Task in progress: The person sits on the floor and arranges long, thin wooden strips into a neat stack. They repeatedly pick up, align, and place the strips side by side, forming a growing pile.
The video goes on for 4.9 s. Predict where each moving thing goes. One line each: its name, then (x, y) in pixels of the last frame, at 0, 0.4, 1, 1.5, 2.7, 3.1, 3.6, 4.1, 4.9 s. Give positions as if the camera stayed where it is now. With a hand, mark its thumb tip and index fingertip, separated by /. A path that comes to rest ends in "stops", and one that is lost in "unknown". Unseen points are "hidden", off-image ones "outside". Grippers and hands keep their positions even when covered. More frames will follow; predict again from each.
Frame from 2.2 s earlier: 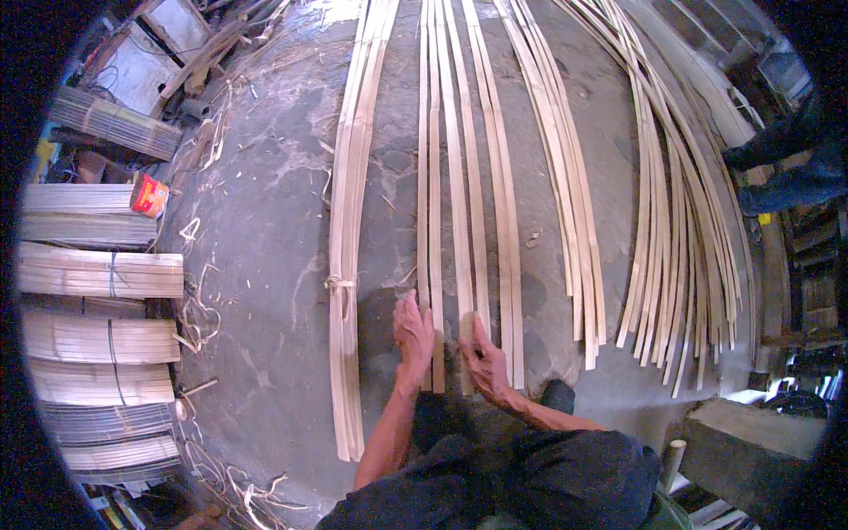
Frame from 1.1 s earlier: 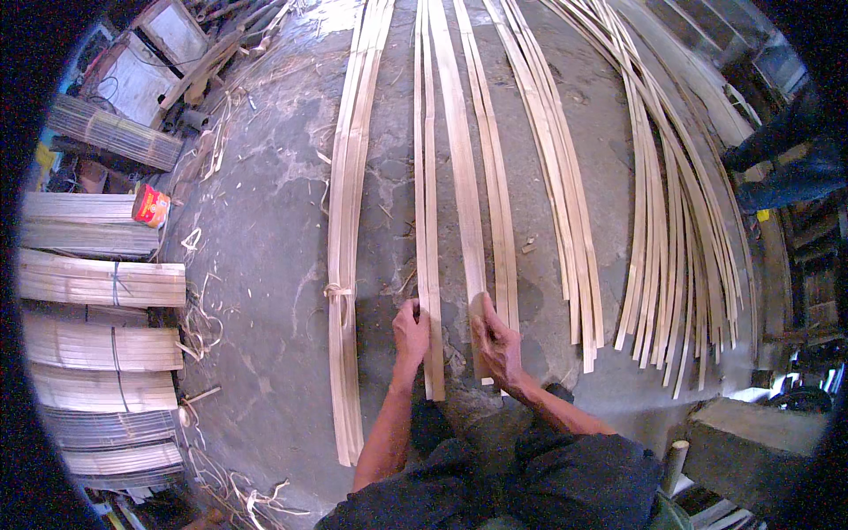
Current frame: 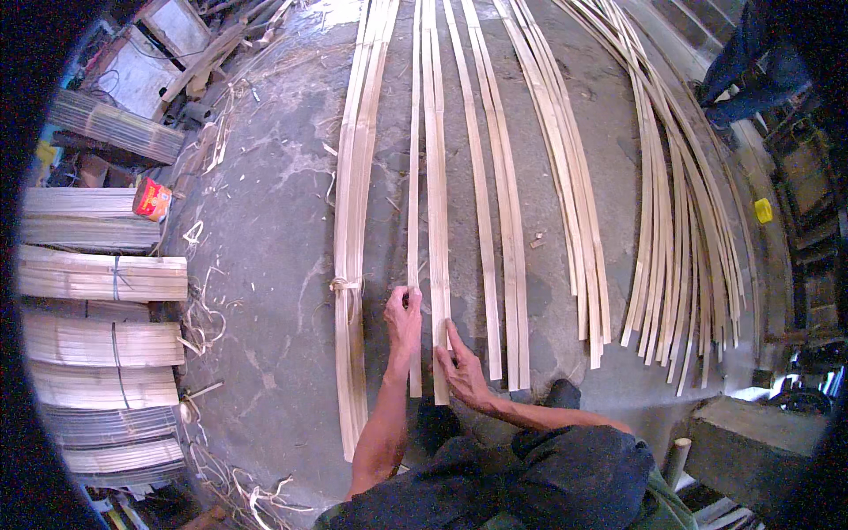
long thin wooden strip: (441, 185) (438, 192) (486, 191) stops
long thin wooden strip: hidden hidden (591, 224) (610, 206) (561, 197) (556, 211) (563, 240) (558, 190) (558, 190)
left hand: (417, 289)/(413, 294) (421, 298)/(419, 300) (416, 310)/(397, 296) (516, 349)/(514, 316) (518, 350)/(516, 318) (517, 349)/(517, 318) (516, 349)/(519, 318) (522, 358)/(524, 326) (527, 361)/(530, 330)
right hand: (438, 349)/(451, 319) (435, 347)/(444, 318) (569, 309)/(583, 289) (582, 319)/(587, 301) (534, 353)/(543, 331) (529, 357)/(538, 333) (530, 359)/(537, 336) (567, 292)/(577, 274) (548, 288)/(566, 263)

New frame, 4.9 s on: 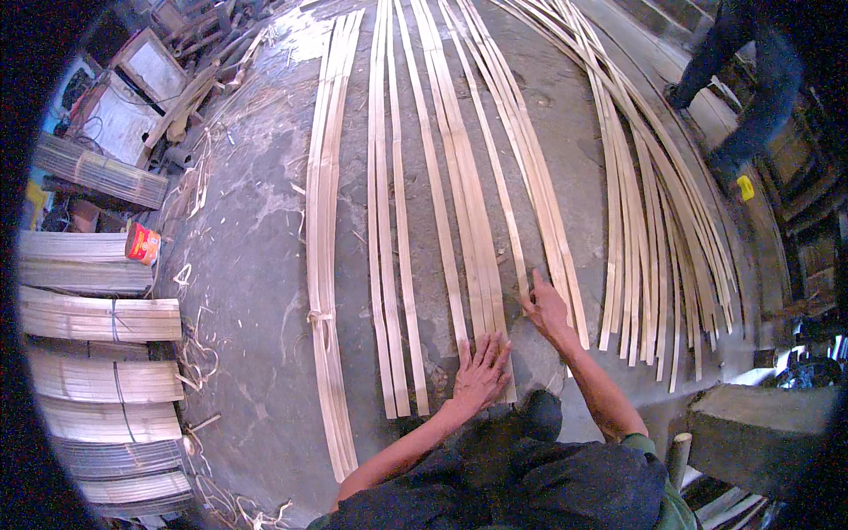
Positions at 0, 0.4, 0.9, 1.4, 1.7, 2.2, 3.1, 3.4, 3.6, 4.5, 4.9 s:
long thin wooden strip: (494, 159) (499, 158) (507, 167) (511, 186) (495, 197) (508, 201) (500, 231) (498, 236) (499, 237) (490, 221) (490, 221)
long thin wooden strip: hidden hidden hidden hidden hidden hidden hidden hidden hidden (552, 226) (551, 200)
right hand: (521, 300)/(538, 273) (530, 289)/(537, 273) (540, 294)/(547, 277) (542, 325)/(554, 308) (533, 351)/(544, 331) (534, 344)/(542, 323) (518, 365)/(526, 340) (515, 368)/(523, 343) (516, 370)/(523, 344) (562, 336)/(573, 313) (569, 329)/(582, 308)

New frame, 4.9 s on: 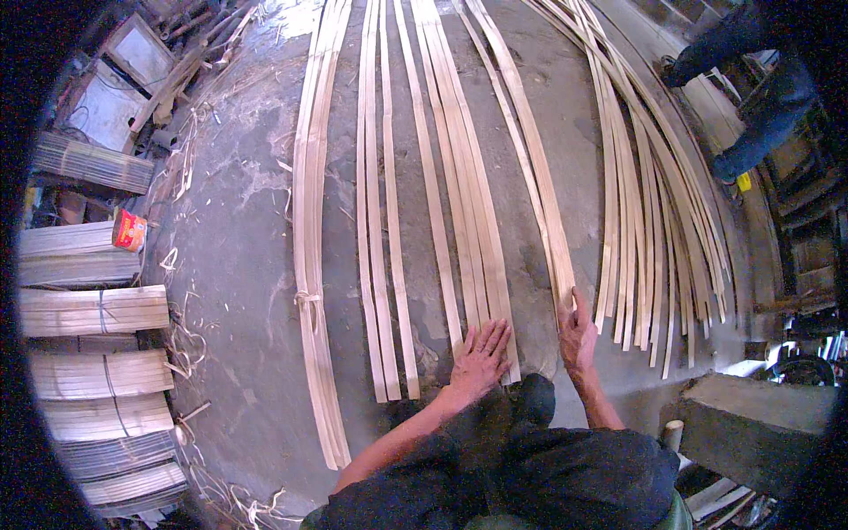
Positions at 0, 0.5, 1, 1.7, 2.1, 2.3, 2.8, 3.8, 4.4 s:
long thin wooden strip: (362, 196) (362, 196) (362, 196) (362, 196) (362, 196) (362, 196) (357, 195) (441, 189) (468, 197)
long thin wooden strip: (546, 179) (502, 193) (499, 191) (433, 193) (415, 192) (400, 195) (405, 193) (502, 183) (527, 190)
left hand: (510, 361)/(508, 328) (509, 360)/(508, 328) (506, 358)/(504, 327) (459, 335)/(437, 308) (450, 333)/(429, 310) (399, 319)/(374, 303) (374, 311)/(364, 305) (451, 286)/(450, 291) (520, 322)/(513, 292)
right hand: (563, 311)/(576, 290) (523, 323)/(533, 306) (518, 327)/(530, 307) (464, 323)/(473, 301) (459, 328)/(470, 299) (446, 322)/(455, 299) (443, 320)/(455, 296) (508, 313)/(508, 292) (541, 305)/(550, 283)

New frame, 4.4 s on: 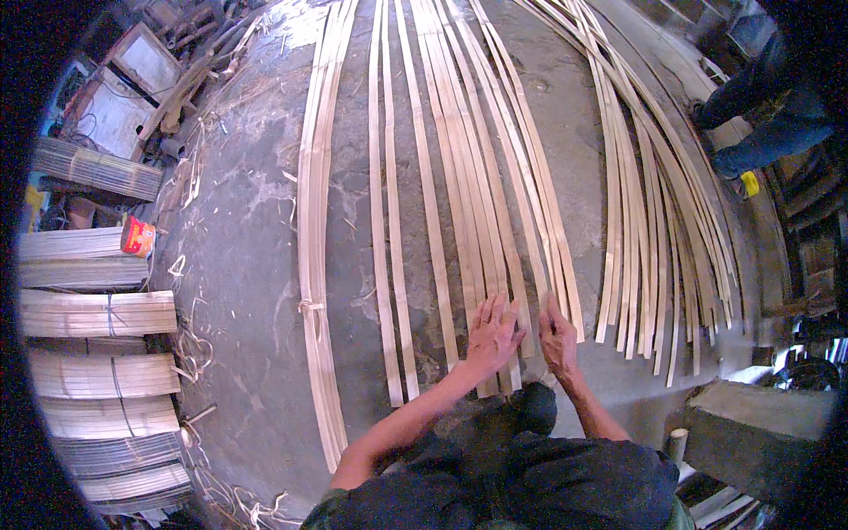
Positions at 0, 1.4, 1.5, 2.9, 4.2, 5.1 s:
long thin wooden strip: (518, 179) (536, 210) (536, 210) (527, 179) (526, 193) (495, 190)
left hand: (521, 331)/(513, 301) (516, 284)/(510, 248) (516, 282)/(510, 243) (526, 302)/(519, 260) (371, 307)/(369, 290) (384, 306)/(383, 289)
right hand: (542, 314)/(551, 292) (521, 313)/(530, 290) (520, 314)/(530, 290) (553, 318)/(565, 301) (547, 313)/(547, 299) (511, 316)/(520, 296)

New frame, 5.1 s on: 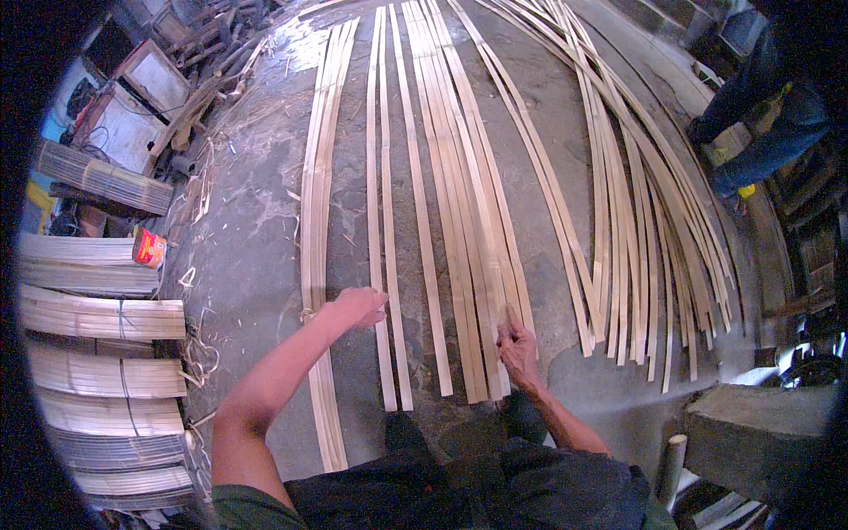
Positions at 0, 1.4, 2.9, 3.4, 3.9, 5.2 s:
long thin wooden strip: (493, 201) (493, 201) (498, 217) (513, 211) (516, 212) (519, 198)
long thin wooden strip: (504, 201) (504, 201) (507, 217) (521, 211) (526, 212) (532, 197)
long thin wooden strip: (482, 205) (487, 230) stops
long thin wooden strip: (546, 185) (546, 185) (546, 185) (546, 185) (546, 185) (560, 200)
right hand: (501, 325)/(510, 306) (505, 345)/(509, 324) (516, 344)/(542, 313) (543, 323)/(551, 310) (556, 326)/(564, 318) (586, 314)/(595, 301)

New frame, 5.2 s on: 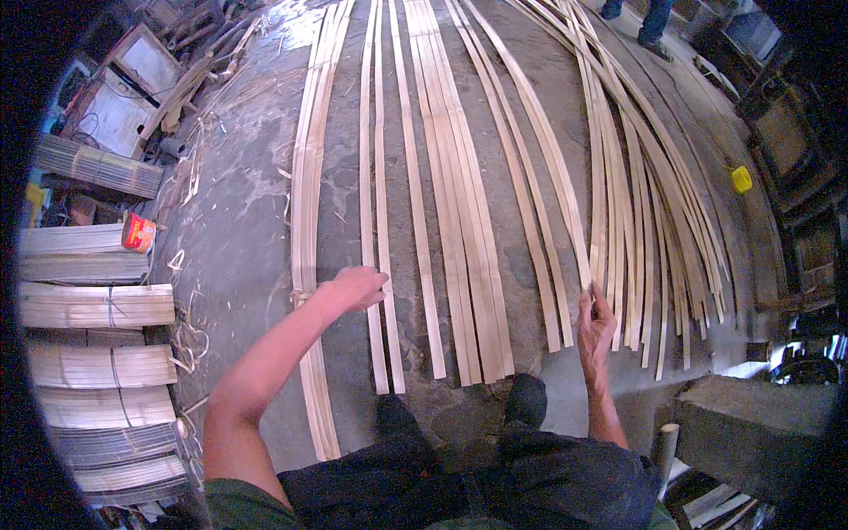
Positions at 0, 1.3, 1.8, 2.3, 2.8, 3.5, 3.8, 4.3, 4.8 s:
long thin wooden strip: (562, 179) (494, 218) (497, 218) (485, 189) stops
long thin wooden strip: (558, 186) (558, 186) (558, 186) (556, 178) (550, 162) (497, 189) (498, 190) (436, 195) (420, 192)
right hand: (582, 298)/(591, 284) (511, 336)/(516, 318) (510, 339)/(515, 321) (578, 296)/(589, 276) (572, 285)/(583, 273) (517, 319)/(525, 304) (521, 318)/(523, 309) (457, 320)/(463, 307) (447, 343)/(458, 322)

